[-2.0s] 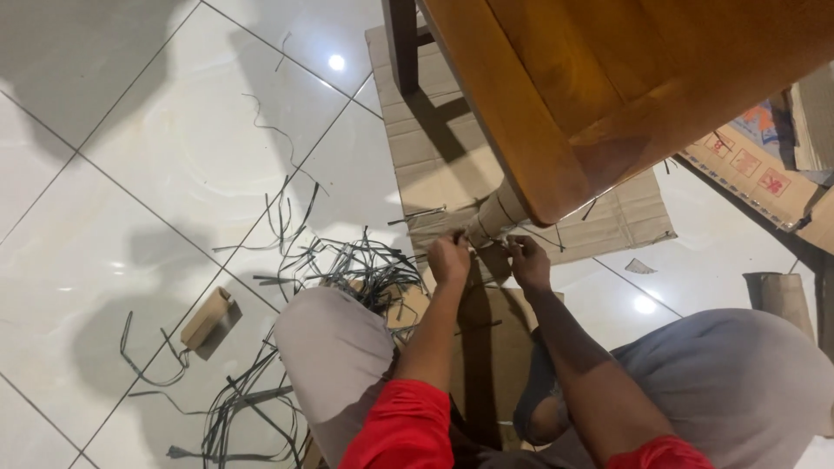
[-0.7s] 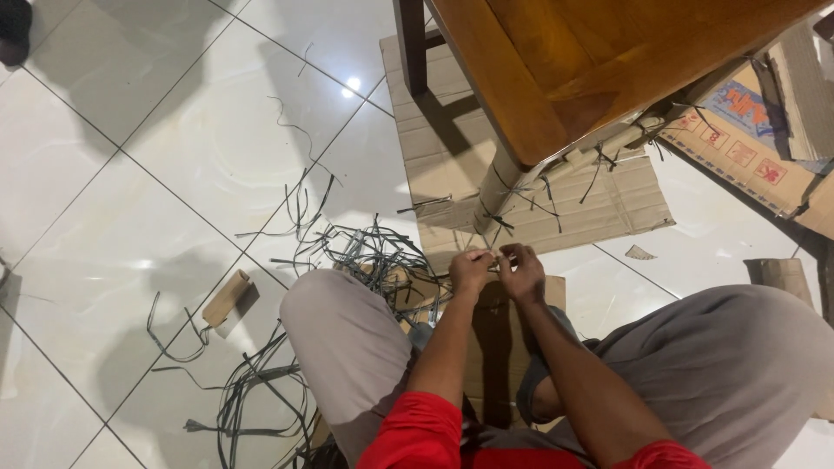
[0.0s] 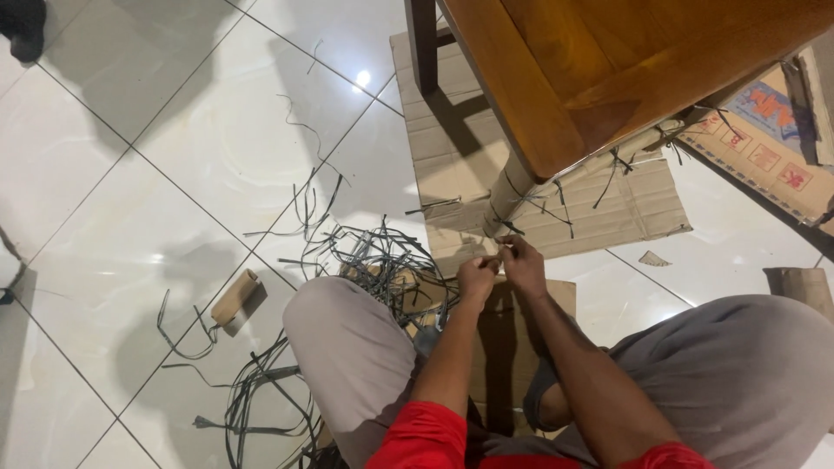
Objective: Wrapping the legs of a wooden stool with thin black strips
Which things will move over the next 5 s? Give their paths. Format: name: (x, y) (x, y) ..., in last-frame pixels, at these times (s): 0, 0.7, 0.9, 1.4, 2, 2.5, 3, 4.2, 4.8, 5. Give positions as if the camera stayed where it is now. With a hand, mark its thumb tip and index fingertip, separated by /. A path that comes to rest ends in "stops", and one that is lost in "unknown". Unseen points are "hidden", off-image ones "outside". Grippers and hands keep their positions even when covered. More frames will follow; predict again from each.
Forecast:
thin black strip: (499, 255) (497, 248) (496, 246) (496, 245) (495, 250) (494, 244) (492, 239) stops
left hand: (496, 263)/(494, 261) (491, 246)/(486, 250) (487, 239)/(484, 242) (486, 233)/(486, 238) (492, 253)/(492, 251) (469, 237)/(476, 236) (455, 225)/(462, 228) (455, 220)/(454, 225) (450, 218)/(452, 218) (451, 217)/(459, 219)
right hand: (503, 250)/(499, 244) (498, 254)/(495, 249) (498, 250)/(502, 250) (498, 246)/(500, 248) (500, 250)/(501, 254) (507, 255)/(505, 247) (509, 251)/(508, 254) (509, 240)/(508, 248) (524, 243)/(518, 245) (515, 239)/(513, 251)

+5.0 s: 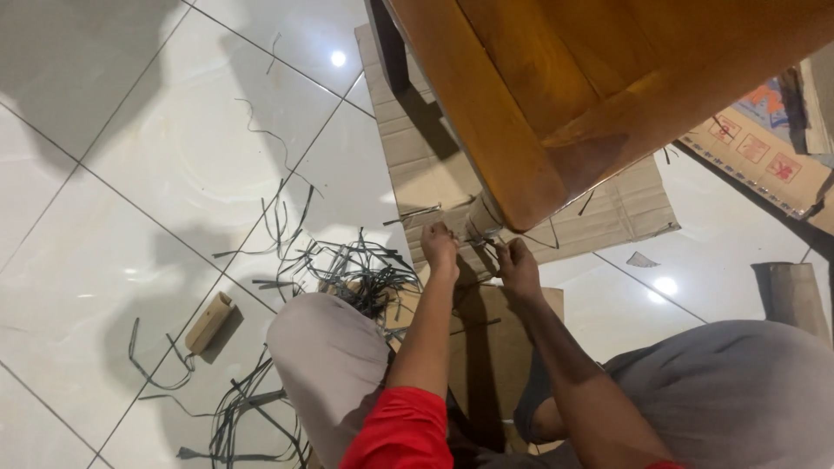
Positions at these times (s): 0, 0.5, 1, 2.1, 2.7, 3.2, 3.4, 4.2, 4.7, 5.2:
left hand: (436, 223)/(444, 224) (458, 239)/(462, 236) (457, 240)/(460, 248) (476, 245)/(473, 249) (469, 256)/(477, 248) (471, 252)/(474, 246) (472, 252)/(474, 247) (468, 250)/(470, 248) (474, 248)/(472, 247) (465, 246)/(465, 246)
right hand: (503, 245)/(502, 257) (482, 249)/(484, 249) (480, 259)/(484, 253) (489, 248)/(492, 249) (481, 255)/(483, 250) stops

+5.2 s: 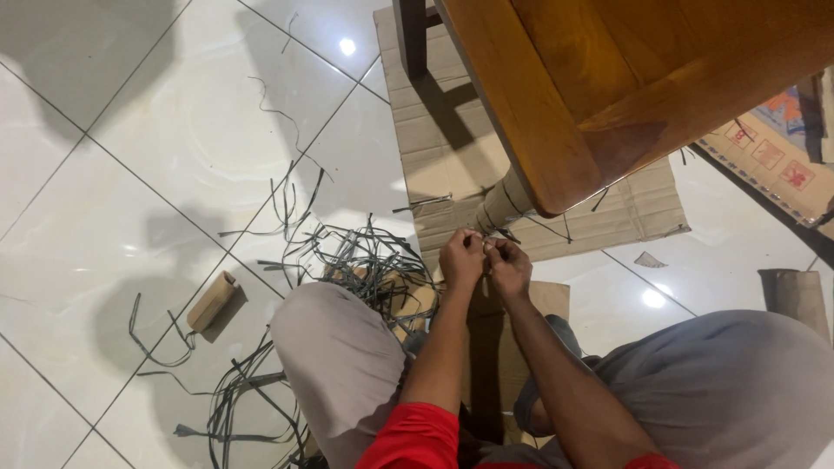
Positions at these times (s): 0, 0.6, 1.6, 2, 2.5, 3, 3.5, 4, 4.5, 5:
wooden stool: (610, 65) (610, 65) (610, 65) (610, 65) (648, 14) (646, 2) outside outside outside outside
flat creased cardboard sheet: (469, 152) (469, 152) (469, 152) (469, 152) (469, 152) (469, 152) (469, 152) (469, 152) (469, 152) (543, 137)
left hand: (475, 236)/(474, 236) (464, 228)/(472, 230) (467, 221)/(452, 219) (465, 189)/(465, 185) (452, 67)/(468, 61) (475, 32)/(461, 23) outside outside outside outside
right hand: (490, 245)/(490, 245) (496, 268)/(493, 266) (496, 274)/(493, 272) (524, 256)/(523, 254) (744, 113)/(747, 98) (668, 102)/(767, 87) (670, 98)/(757, 85) (628, 117)/(699, 80) (651, 132)/(710, 83) (812, 42)/(781, 29)

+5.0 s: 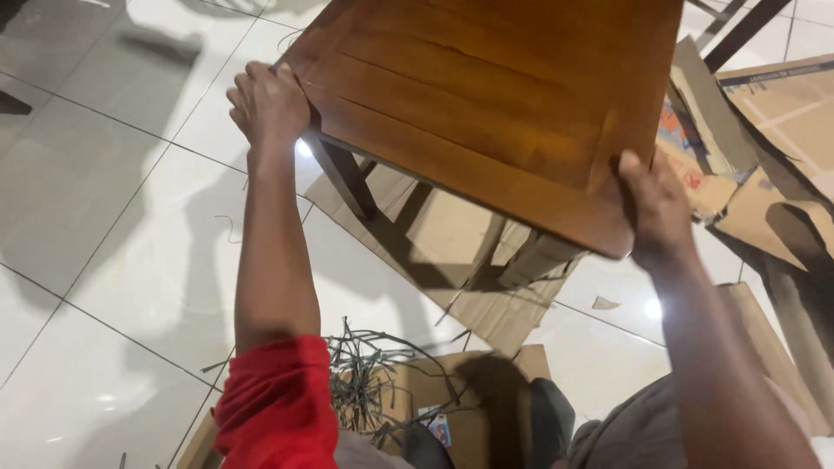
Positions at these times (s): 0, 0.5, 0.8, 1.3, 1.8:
wooden stool: (495, 91) (482, 90) (476, 87) (488, 105) (481, 140)
flat creased cardboard sheet: (456, 241) (469, 251) (470, 249) (477, 270) (467, 300)
left hand: (281, 66)/(275, 78) (281, 132)/(270, 145) (274, 136)/(271, 151) (272, 181)/(282, 210) (259, 280)/(289, 290)
right hand: (630, 160)/(615, 138) (652, 134)/(653, 125) (658, 171)/(661, 149) (707, 173)/(699, 149) (744, 183)/(701, 191)

